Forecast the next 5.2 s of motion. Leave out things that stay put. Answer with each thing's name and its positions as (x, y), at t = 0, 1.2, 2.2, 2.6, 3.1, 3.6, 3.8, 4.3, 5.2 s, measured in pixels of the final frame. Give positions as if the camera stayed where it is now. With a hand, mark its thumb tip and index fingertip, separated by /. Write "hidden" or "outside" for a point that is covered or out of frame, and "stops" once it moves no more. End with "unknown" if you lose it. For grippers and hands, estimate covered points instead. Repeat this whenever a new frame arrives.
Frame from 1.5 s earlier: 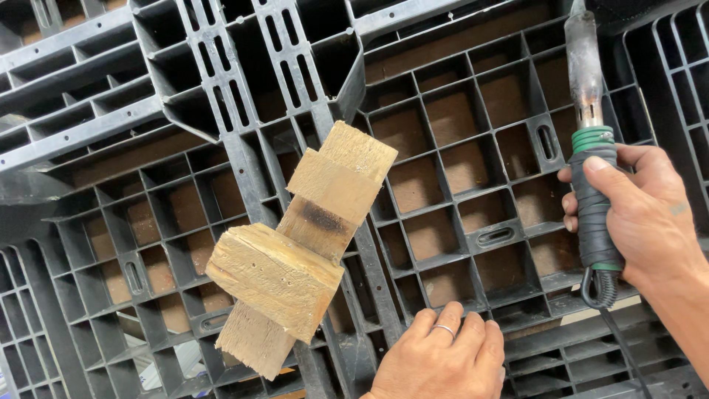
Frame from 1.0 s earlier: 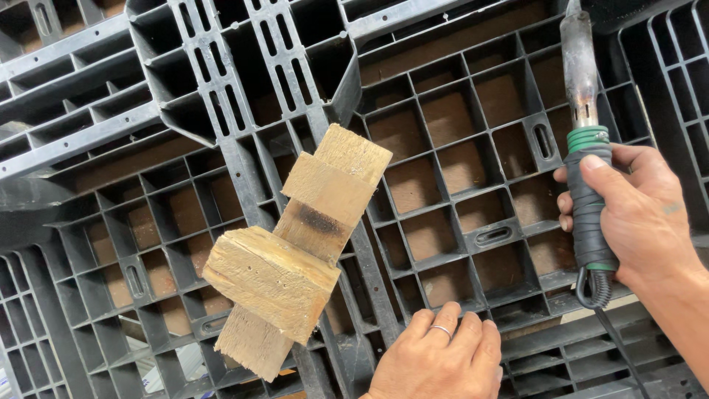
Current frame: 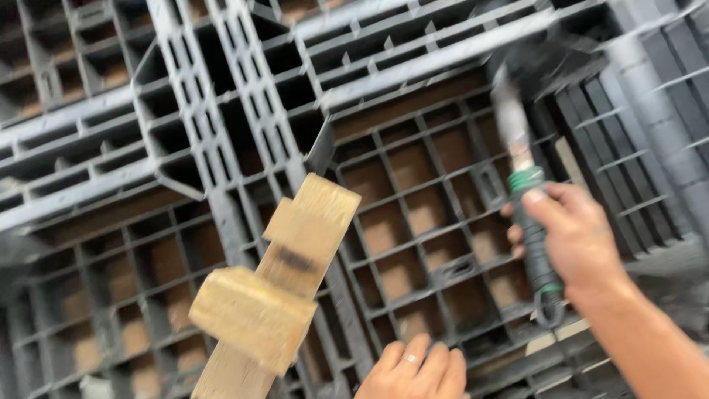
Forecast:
left hand: (455, 377)/(452, 354) (436, 360)/(436, 347) (459, 398)/(449, 358) (461, 397)/(448, 361) (459, 394)/(446, 366) (460, 398)/(448, 363) (460, 397)/(448, 362) (463, 393)/(451, 358) outside/(449, 361)
right hand: (530, 196)/(525, 192) (524, 195)/(520, 190) (530, 196)/(531, 188) (533, 196)/(532, 188) (539, 190)/(534, 185) (544, 189)/(538, 183) (542, 189)/(537, 183) (530, 193)/(532, 185) (538, 188)/(535, 183)

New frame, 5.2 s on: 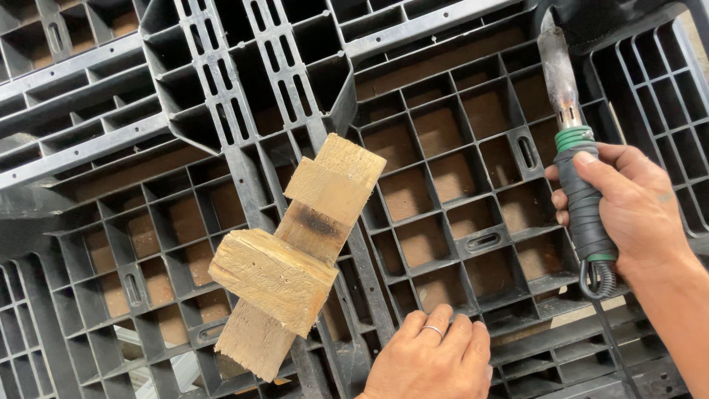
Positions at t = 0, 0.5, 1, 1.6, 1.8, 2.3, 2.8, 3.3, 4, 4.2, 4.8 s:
soldering iron with green and black taped handle: (574, 141) (574, 141) (571, 138) (572, 139) (574, 137) (576, 136) (577, 135) (567, 152) (552, 168) (537, 174) (551, 158)
left hand: (480, 370)/(469, 332) (481, 368)/(470, 332) (483, 365)/(472, 327) (484, 371)/(472, 329) (483, 368)/(472, 329) (484, 364)/(472, 328) (483, 359)/(471, 328) (483, 364)/(474, 329) (505, 359)/(492, 314) (572, 278)/(529, 244) (574, 245)/(564, 221)
right hand: (582, 156)/(577, 150) (579, 156)/(576, 150) (576, 155)/(575, 147) (580, 154)/(572, 148) (585, 151)/(576, 148) (588, 148)/(576, 145) (589, 149)/(578, 144) (577, 168)/(575, 162) (556, 188)/(552, 178) (544, 193)/(542, 175) (553, 168)/(519, 168)

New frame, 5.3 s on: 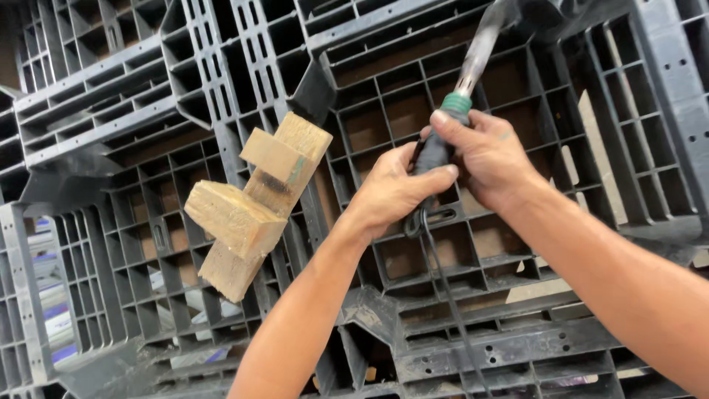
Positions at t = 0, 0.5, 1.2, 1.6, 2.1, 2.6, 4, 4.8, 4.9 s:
soldering iron with green and black taped handle: (456, 106) (453, 121) (446, 122) (447, 124) (451, 132) (452, 119) stops
left hand: (447, 169)/(444, 157) (452, 176)/(418, 164) (429, 181)/(404, 153) (428, 183)/(408, 161) (429, 191)/(412, 166) (437, 183)/(415, 157) (440, 181)/(423, 159) stops
right hand: (441, 116)/(437, 123) (443, 127)/(445, 132) (435, 129)/(440, 133) (436, 132)/(440, 136) (440, 140)/(444, 145) (443, 126)/(445, 135) (447, 126)/(449, 135) stops

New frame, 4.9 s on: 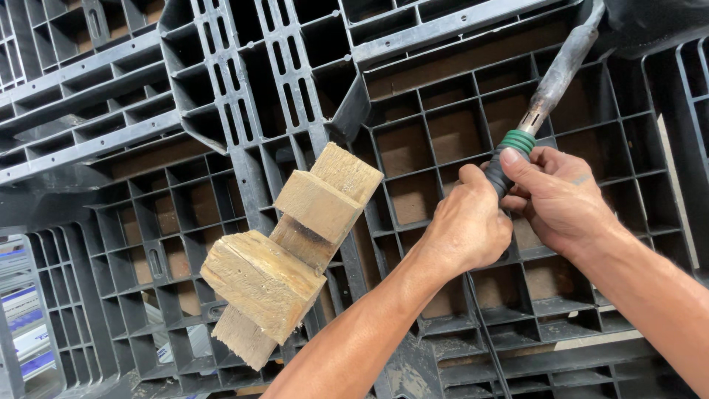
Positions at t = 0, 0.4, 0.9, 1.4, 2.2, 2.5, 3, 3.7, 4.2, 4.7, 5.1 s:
right hand: (508, 152)/(504, 162) (508, 158)/(507, 167) (510, 151)/(509, 159) (509, 150)/(506, 157) (507, 145)/(506, 150) (506, 154)/(506, 158) (513, 160)/(512, 167) (516, 153)/(514, 164) (514, 144)/(513, 150) (510, 146)/(510, 157) (510, 151)/(509, 163)

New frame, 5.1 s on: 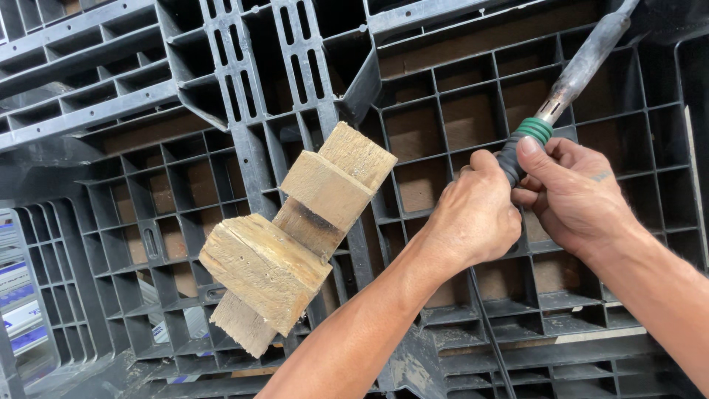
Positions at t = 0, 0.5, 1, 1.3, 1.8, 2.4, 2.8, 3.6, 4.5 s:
soldering iron with green and black taped handle: (533, 132) (534, 128) (534, 120) (530, 125) (533, 130) (557, 153) (556, 156) (558, 148) (558, 147)
left hand: (507, 210)/(483, 175) (509, 208)/(484, 172) (506, 198)/(481, 165) (503, 199)/(478, 164) (509, 206)/(480, 171) (538, 235)/(504, 202) (535, 237)/(503, 202) (534, 231)/(504, 194) (537, 230)/(506, 194)
right hand: (525, 140)/(523, 151) (527, 136)/(524, 148) (526, 127)/(524, 139) (522, 130)/(521, 140) (524, 136)/(520, 148) (547, 163)/(545, 169) (547, 166)/(544, 171) (546, 161)/(546, 165) (547, 159)/(547, 165)

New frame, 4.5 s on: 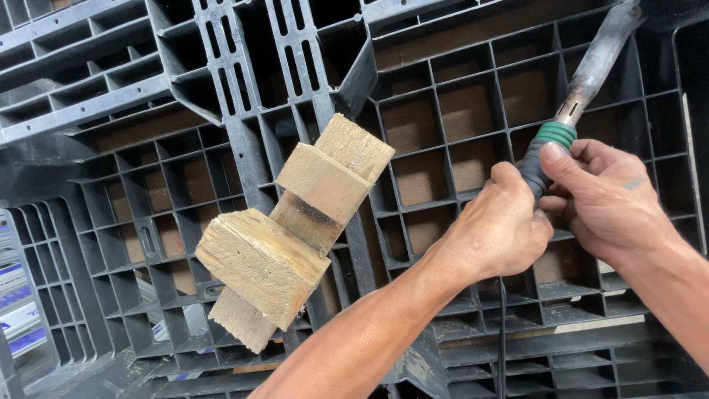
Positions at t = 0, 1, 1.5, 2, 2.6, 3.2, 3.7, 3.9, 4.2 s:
soldering iron with green and black taped handle: (555, 136) (556, 121) (554, 130) (556, 147) (553, 136) (554, 143) (555, 134) (554, 133) (551, 138)
right hand: (545, 149)/(545, 155) (549, 132)/(545, 143) (549, 141)/(544, 152) (548, 160)/(546, 167) (546, 150)/(542, 160) (547, 157)/(545, 165) (550, 146)/(544, 154) stops

